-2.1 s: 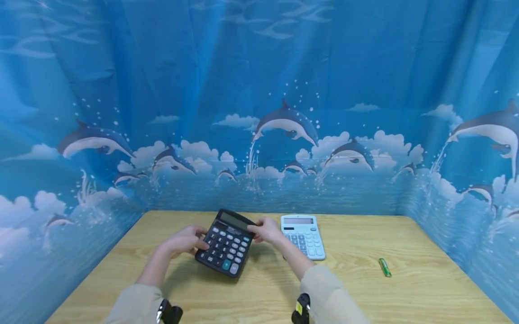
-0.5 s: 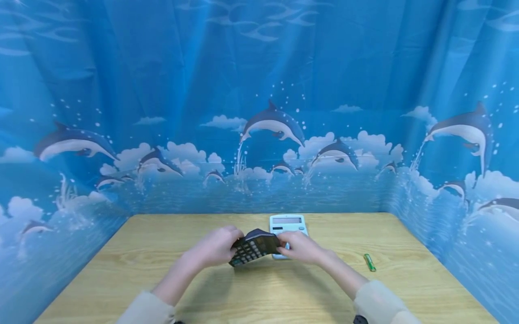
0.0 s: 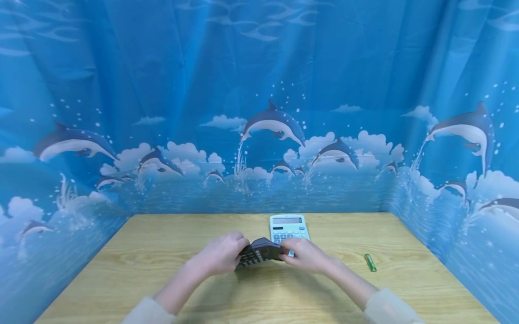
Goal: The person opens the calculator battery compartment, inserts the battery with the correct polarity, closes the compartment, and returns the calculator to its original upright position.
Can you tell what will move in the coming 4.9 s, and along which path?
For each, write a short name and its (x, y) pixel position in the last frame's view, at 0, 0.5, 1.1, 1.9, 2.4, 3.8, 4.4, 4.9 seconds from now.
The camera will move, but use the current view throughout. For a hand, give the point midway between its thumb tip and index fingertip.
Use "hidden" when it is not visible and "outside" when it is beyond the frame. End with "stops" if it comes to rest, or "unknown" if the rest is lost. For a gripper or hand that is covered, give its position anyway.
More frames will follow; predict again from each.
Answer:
black calculator: (259, 252) (261, 256) (260, 268) (258, 276) stops
left hand: (242, 253) (244, 261) (244, 283) (244, 295) stops
right hand: (279, 256) (275, 258) (277, 275) (277, 288) (277, 292) (261, 272) stops

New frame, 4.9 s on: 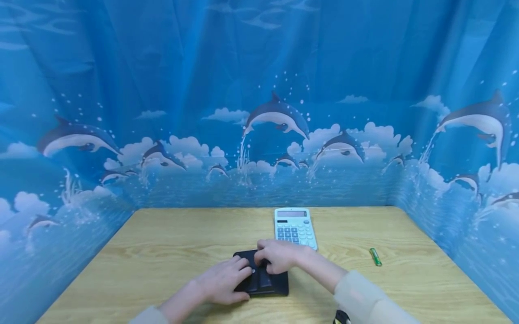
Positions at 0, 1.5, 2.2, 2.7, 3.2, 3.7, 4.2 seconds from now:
black battery cover: (268, 268) (269, 268) (269, 267) (270, 266) (271, 260) (276, 255) (286, 251)
right hand: (263, 268) (260, 265) (261, 265) (262, 264) (263, 256) (272, 251) (289, 250)

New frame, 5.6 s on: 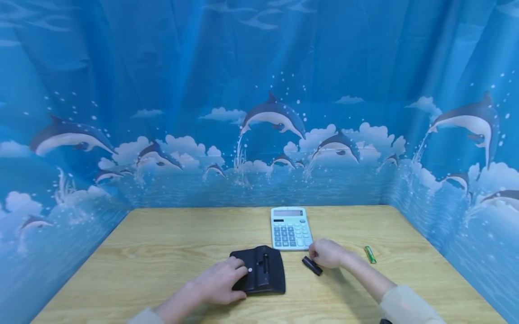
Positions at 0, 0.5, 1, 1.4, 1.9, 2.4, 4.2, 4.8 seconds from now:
right hand: (315, 262) (313, 262) (310, 264) (311, 263) (319, 249) (338, 236) unknown

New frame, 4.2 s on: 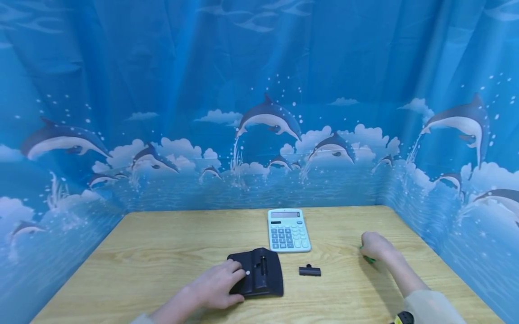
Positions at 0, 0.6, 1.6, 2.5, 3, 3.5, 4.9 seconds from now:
green battery: hidden (366, 252) (336, 242) (304, 246) (287, 252) (272, 257) (264, 262)

